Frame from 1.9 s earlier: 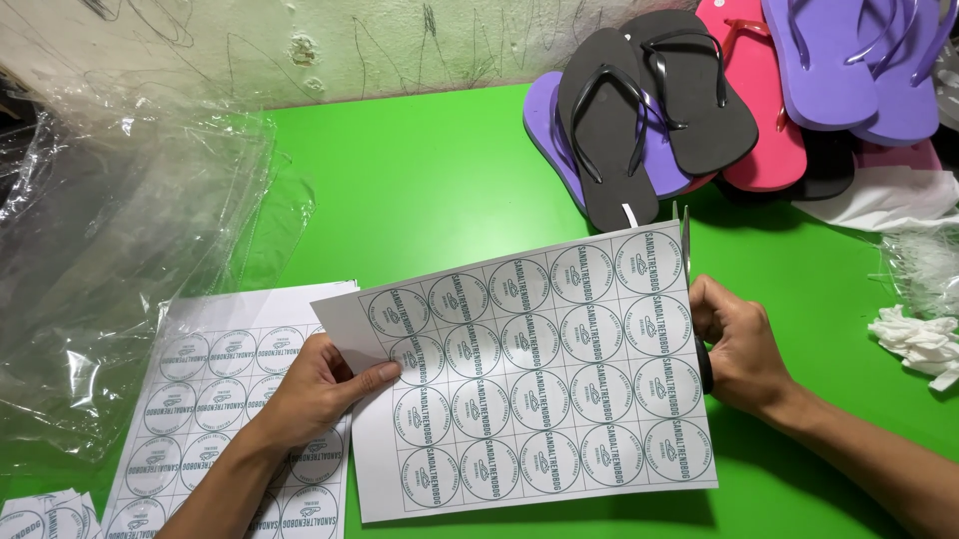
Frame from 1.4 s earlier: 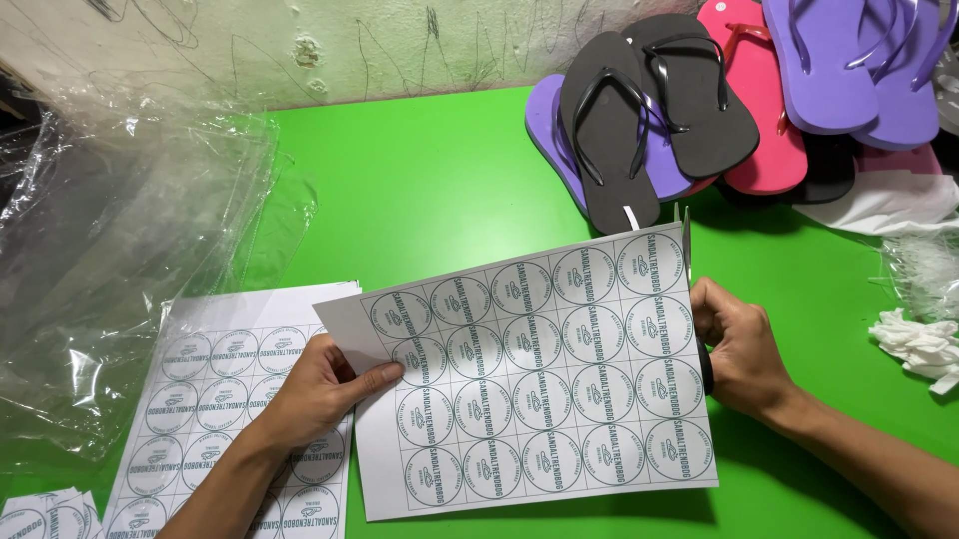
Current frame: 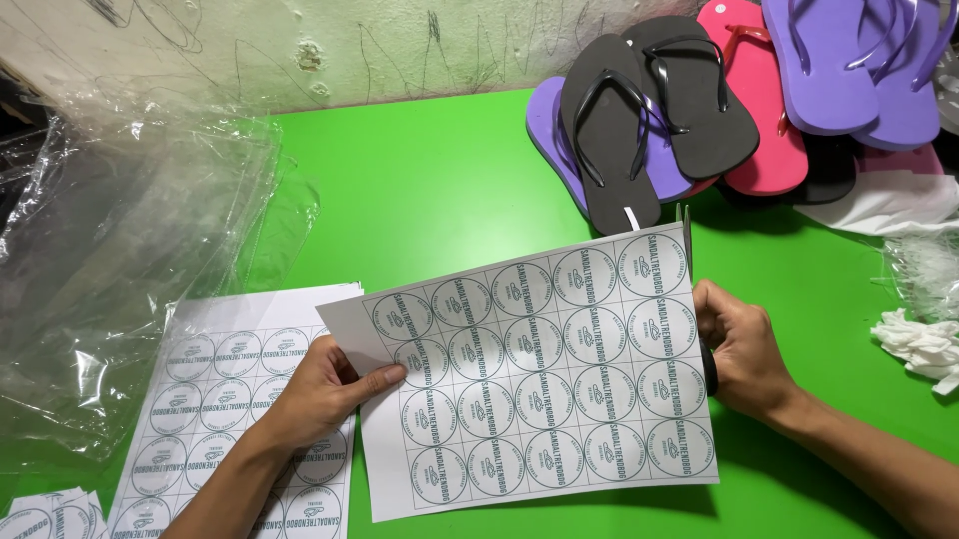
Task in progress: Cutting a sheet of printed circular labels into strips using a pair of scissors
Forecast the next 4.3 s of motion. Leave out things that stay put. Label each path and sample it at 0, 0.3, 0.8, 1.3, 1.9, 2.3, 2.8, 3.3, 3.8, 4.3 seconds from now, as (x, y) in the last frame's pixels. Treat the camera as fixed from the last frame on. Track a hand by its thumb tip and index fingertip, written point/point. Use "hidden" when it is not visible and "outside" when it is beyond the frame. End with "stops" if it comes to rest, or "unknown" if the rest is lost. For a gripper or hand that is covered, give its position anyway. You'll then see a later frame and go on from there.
sheet of printed circular labels: (535, 374) (533, 373) (507, 328) (495, 238) (483, 225) (545, 226) (559, 291) (649, 468) (543, 367) (397, 217)
black-handled scissors: (692, 284) (692, 285) (713, 277) (680, 312) (680, 294) (679, 326) (755, 258) (704, 277) (734, 225) (652, 312)
left hand: (404, 376)/(415, 364) (403, 376)/(409, 368) (374, 351)/(383, 334) (376, 345)/(353, 391) (392, 366)/(371, 398) (428, 389)/(388, 428) (395, 422)/(439, 331) (355, 380)/(458, 362) (401, 357)/(373, 391) (291, 298)/(283, 327)
right hand: (657, 349)/(698, 340) (655, 347)/(697, 340) (716, 307)/(676, 298) (617, 365)/(636, 310) (661, 339)/(643, 290) (603, 376)/(602, 333) (680, 313)/(709, 264) (691, 358)/(676, 312) (724, 267)/(703, 240) (639, 368)/(648, 337)

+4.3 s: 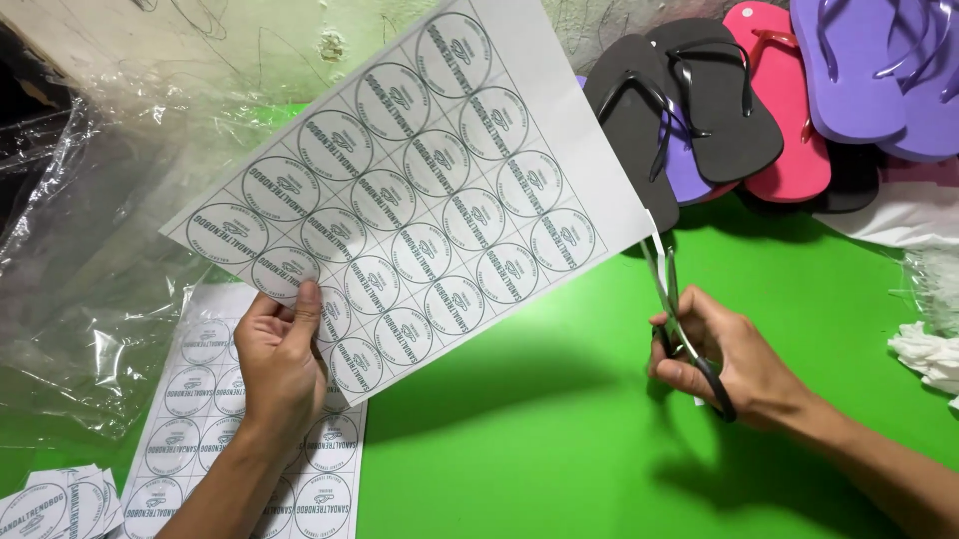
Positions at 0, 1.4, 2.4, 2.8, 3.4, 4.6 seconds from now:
sheet of printed circular labels: (420, 210) (464, 233) stops
black-handled scissors: (671, 314) (651, 332) (652, 331) stops
left hand: (312, 286)/(304, 314) (345, 299)/(349, 304) (343, 298)/(347, 292) stops
right hand: (657, 369)/(664, 339) (634, 389)/(661, 361) stops

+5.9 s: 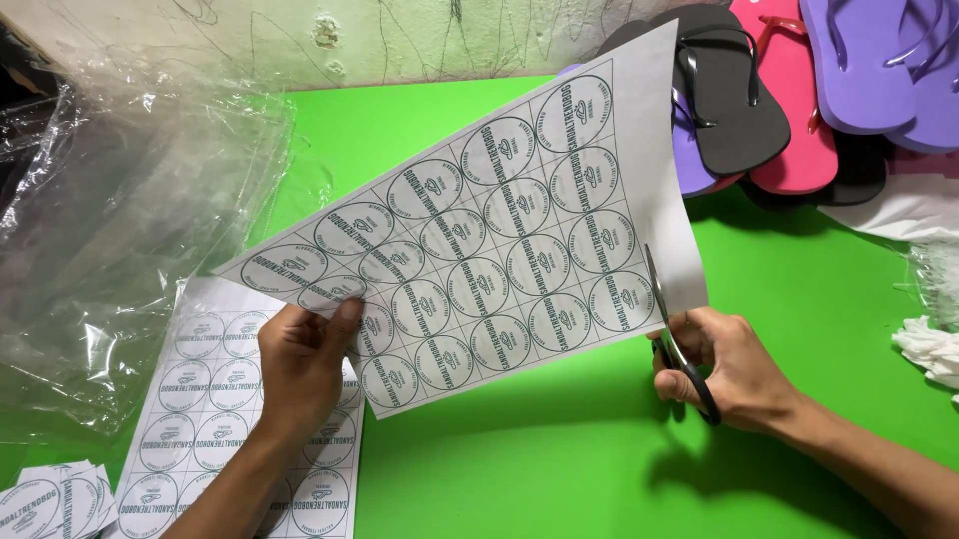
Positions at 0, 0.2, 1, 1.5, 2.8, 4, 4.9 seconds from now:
sheet of printed circular labels: (498, 250) (497, 249) (495, 247) (494, 247) (494, 247) (515, 267) (515, 267)
left hand: (357, 308)/(355, 322) (355, 307)/(359, 313) (354, 307)/(360, 294) (354, 306)/(360, 297) (354, 307)/(360, 296) (370, 315)/(347, 349) (370, 315)/(347, 349)
right hand: (654, 383)/(659, 347) (650, 379)/(663, 350) (648, 378)/(664, 349) (648, 375)/(664, 347) (648, 371)/(676, 343) (646, 363)/(654, 332) (647, 361)/(652, 326)

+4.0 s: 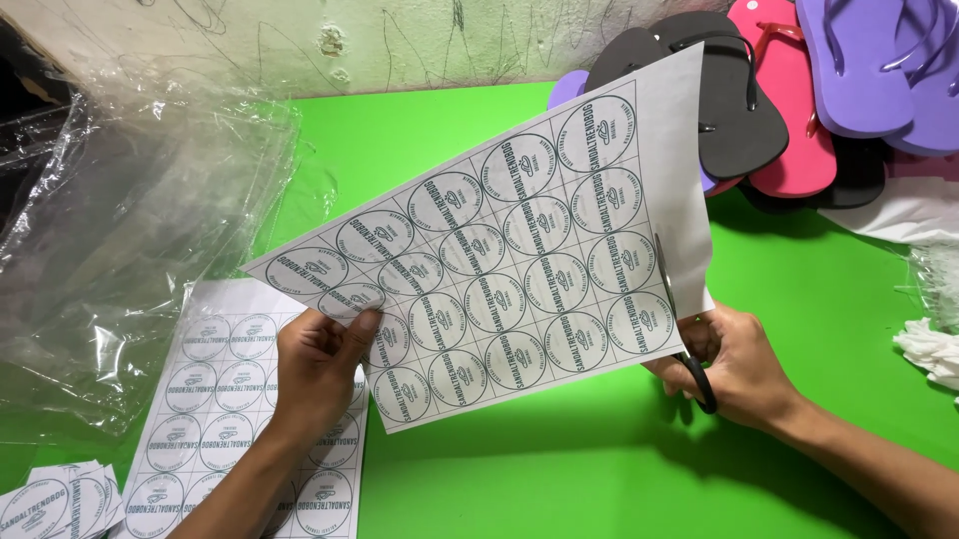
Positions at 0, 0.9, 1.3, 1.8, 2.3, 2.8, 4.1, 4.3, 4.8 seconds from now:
sheet of printed circular labels: (517, 269) (516, 270) (517, 270) (518, 269) (530, 283) (539, 298) stops
left hand: (374, 317)/(351, 350) (374, 317)/(351, 351) (374, 318)/(349, 352) (374, 317)/(348, 352) (382, 325)/(355, 355) (398, 332)/(356, 368) (396, 334)/(398, 336) (394, 332)/(377, 357) (396, 332)/(363, 365)
right hand: (647, 365)/(654, 335) (648, 363)/(652, 329) (647, 360)/(651, 326) (648, 356)/(655, 332) (652, 380)/(661, 332) (656, 383)/(659, 325) (651, 369)/(661, 332) (652, 370)/(677, 364) (655, 371)/(674, 367)

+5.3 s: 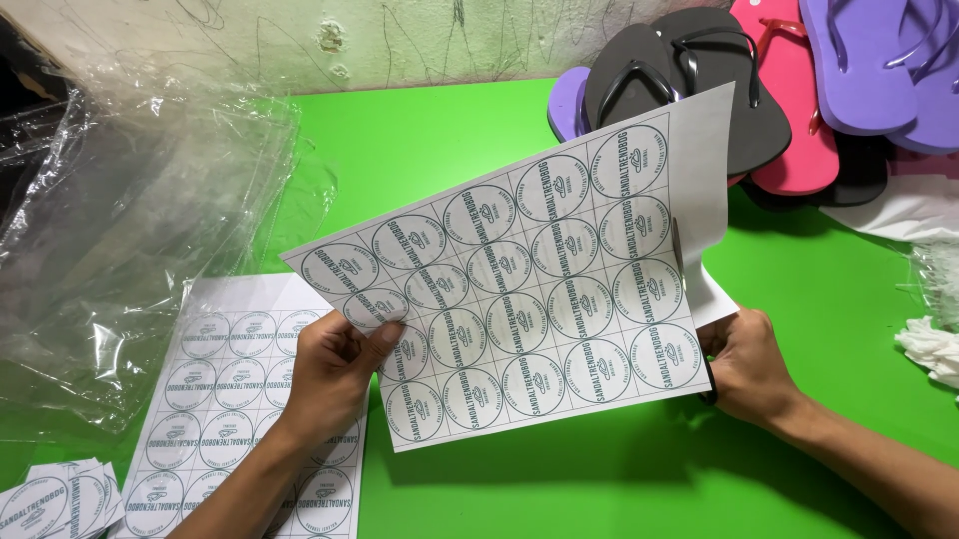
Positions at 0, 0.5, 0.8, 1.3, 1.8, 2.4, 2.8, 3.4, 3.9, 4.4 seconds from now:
sheet of printed circular labels: (541, 290) (540, 290) (541, 290) (540, 287) (525, 298) (543, 331) stops
black-handled scissors: (685, 298) (684, 298) (684, 298) (684, 297) (672, 315) (681, 310) (681, 307) stops
left hand: (396, 330)/(374, 357) (396, 331)/(392, 344) (396, 330)/(369, 360) (396, 331)/(402, 319) (401, 333)/(347, 370) (419, 345)/(399, 372) (420, 349)/(432, 328) (422, 347)/(432, 338) (421, 348)/(429, 342) (420, 347)/(426, 353)
right hand: (658, 366)/(680, 369) (661, 365)/(689, 376) (664, 364)/(685, 374) (657, 362)/(673, 370) (649, 366)/(668, 338) (660, 365)/(697, 352) (657, 360)/(697, 344) (655, 360)/(676, 339) (652, 363)/(676, 341) (651, 359)/(685, 346)

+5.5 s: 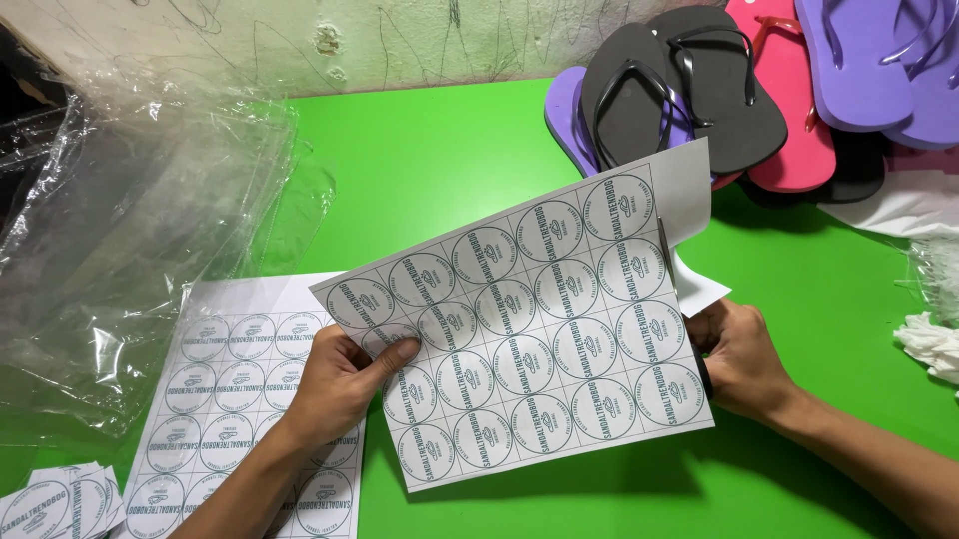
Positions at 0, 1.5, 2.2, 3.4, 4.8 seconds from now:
sheet of printed circular labels: (539, 328) (553, 346) (552, 346) (552, 352) (556, 353)
left hand: (418, 348)/(428, 329) (429, 361)/(397, 395) (427, 360)/(439, 338) (430, 363)/(435, 364) (433, 365)/(442, 357)
right hand: (648, 358)/(664, 328) (655, 360)/(664, 318) (651, 361)/(660, 313) (650, 362)/(670, 323) (653, 347)/(692, 335)

